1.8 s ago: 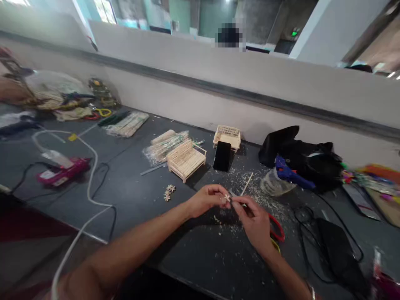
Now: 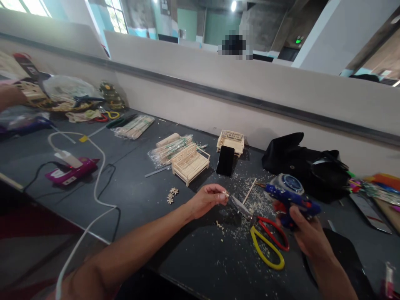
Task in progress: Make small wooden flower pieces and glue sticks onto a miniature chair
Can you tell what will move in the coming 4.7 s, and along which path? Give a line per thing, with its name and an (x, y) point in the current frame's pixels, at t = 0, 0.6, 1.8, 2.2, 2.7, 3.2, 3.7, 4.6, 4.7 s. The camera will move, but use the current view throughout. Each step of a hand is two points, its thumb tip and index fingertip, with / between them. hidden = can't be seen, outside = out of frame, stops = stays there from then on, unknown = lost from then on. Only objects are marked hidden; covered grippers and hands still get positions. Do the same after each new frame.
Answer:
blue hot glue gun: (291, 201) (267, 209) (265, 210) (265, 210) (265, 210) (265, 210) (304, 211) (298, 184) (298, 184)
right hand: (287, 205)/(278, 207) (260, 215)/(257, 219) (257, 216)/(256, 220) (258, 217)/(256, 219) (257, 216)/(256, 219) (258, 215)/(257, 218) (293, 216)/(279, 211) (280, 201)/(274, 195) (245, 217)/(239, 216)

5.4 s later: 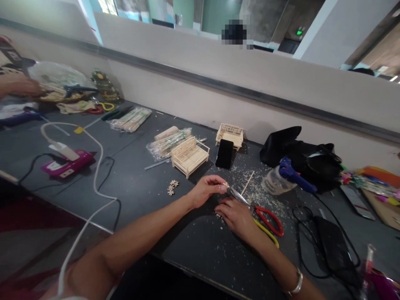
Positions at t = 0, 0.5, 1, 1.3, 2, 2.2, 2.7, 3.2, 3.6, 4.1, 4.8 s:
small wooden flower: (225, 186) (226, 186) (227, 189) (227, 189) (229, 192) (229, 193) (231, 198) stops
tiny wooden petal piece: (217, 214) (232, 200) (237, 196) (239, 194) (242, 194) (243, 194) (234, 201) (233, 203) (232, 203) hidden hidden
left hand: (229, 189)/(226, 187) (230, 190)/(226, 187) (230, 193)/(227, 189) (231, 194)/(227, 190) (232, 196)/(228, 192) (232, 198)/(228, 194) (234, 202)/(231, 199) (235, 204)/(231, 202) (235, 205)/(232, 203) (235, 203)/(231, 201) (234, 201)/(231, 199)
right hand: (218, 210)/(214, 212) (233, 200)/(232, 205) (238, 196)/(235, 200) (241, 193)/(239, 199) (244, 193)/(250, 193) (243, 192)/(248, 195) (236, 199)/(239, 203) (234, 201)/(236, 205) (234, 201)/(235, 207) (233, 202)/(235, 202) (235, 198)/(233, 202)

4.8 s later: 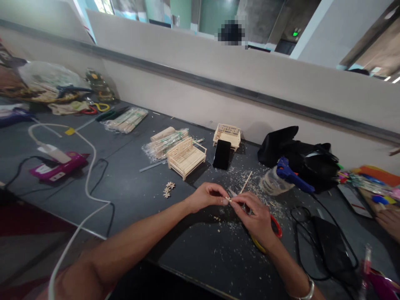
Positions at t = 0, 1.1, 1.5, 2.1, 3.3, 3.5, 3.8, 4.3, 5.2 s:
small wooden flower: (229, 200) (228, 198) (223, 186) (226, 189) (226, 190) (226, 189) (226, 186) (167, 176) (198, 208)
left hand: (231, 203)/(228, 201) (231, 202)/(227, 198) (224, 188)/(221, 186) (227, 192)/(223, 190) (229, 193)/(225, 192) (228, 192)/(223, 191) (230, 189)/(223, 189) (166, 178)/(166, 176) (194, 208)/(195, 210)
right hand: (232, 200)/(230, 204) (233, 199)/(231, 201) (235, 194)/(231, 194) (232, 189)/(229, 190) (233, 189)/(229, 191) (240, 189)/(236, 192) (237, 203)/(233, 206) (230, 210)/(226, 215) (231, 217)/(228, 198)

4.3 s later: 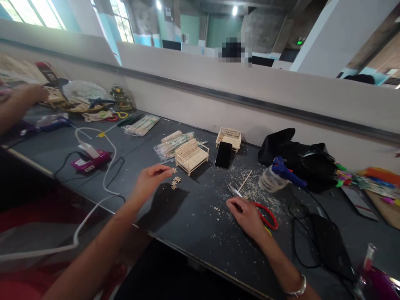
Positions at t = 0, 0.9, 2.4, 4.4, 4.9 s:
small wooden flower: (174, 170) (199, 198) (182, 189) (172, 177) (174, 171)
left hand: (174, 171)/(173, 170) (196, 197)/(197, 199) (179, 189)/(180, 191) (169, 178)/(172, 178) (167, 175)/(171, 169)
right hand: (229, 202)/(226, 207) (229, 207)/(227, 190) (263, 186)/(258, 193) unknown

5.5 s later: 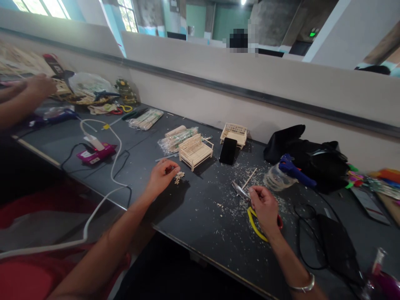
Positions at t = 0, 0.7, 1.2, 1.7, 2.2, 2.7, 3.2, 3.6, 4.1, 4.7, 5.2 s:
small wooden flower: (178, 167) (177, 168) (186, 173) (202, 188) (206, 184) (218, 191) (216, 192) (187, 173) (178, 178) hidden hidden
left hand: (179, 168)/(177, 170) (181, 165)/(178, 162) (185, 166)/(182, 162) (199, 176)/(199, 170) (206, 183)/(208, 177) (218, 193)/(217, 192) (214, 192)/(213, 194) (185, 173)/(185, 176) (177, 177)/(177, 179) (178, 177)/(180, 176) (180, 179)/(184, 179)
right hand: (249, 187)/(248, 191) (247, 189)/(246, 193) (245, 190)/(244, 194) (218, 196)/(217, 191) (215, 193)/(215, 192) (219, 191)/(220, 189) (218, 190)/(219, 192) (239, 181)/(238, 185) (284, 200)/(280, 205) (214, 188)/(209, 186) (188, 182)/(187, 182)

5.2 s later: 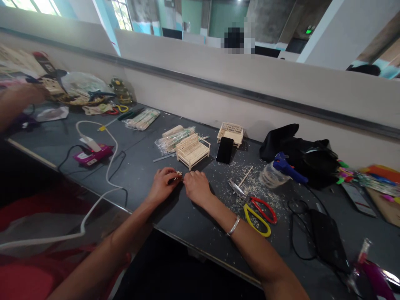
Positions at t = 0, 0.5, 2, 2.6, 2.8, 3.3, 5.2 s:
scissors with red and yellow handles: (253, 207) (253, 207) (253, 207) (253, 207) (253, 207) (253, 207) (279, 202)
left hand: (178, 178)/(182, 178) (178, 177)/(180, 179) (174, 171)/(171, 174) (176, 178)/(180, 177) (177, 178)/(181, 178) (173, 174)/(173, 161) (253, 173)/(248, 173)
right hand: (185, 181)/(185, 181) (268, 203)/(265, 207) (180, 178)/(175, 180) (186, 174)/(180, 171) (181, 178)/(174, 170) (181, 173)/(180, 178) (262, 202)/(266, 190)

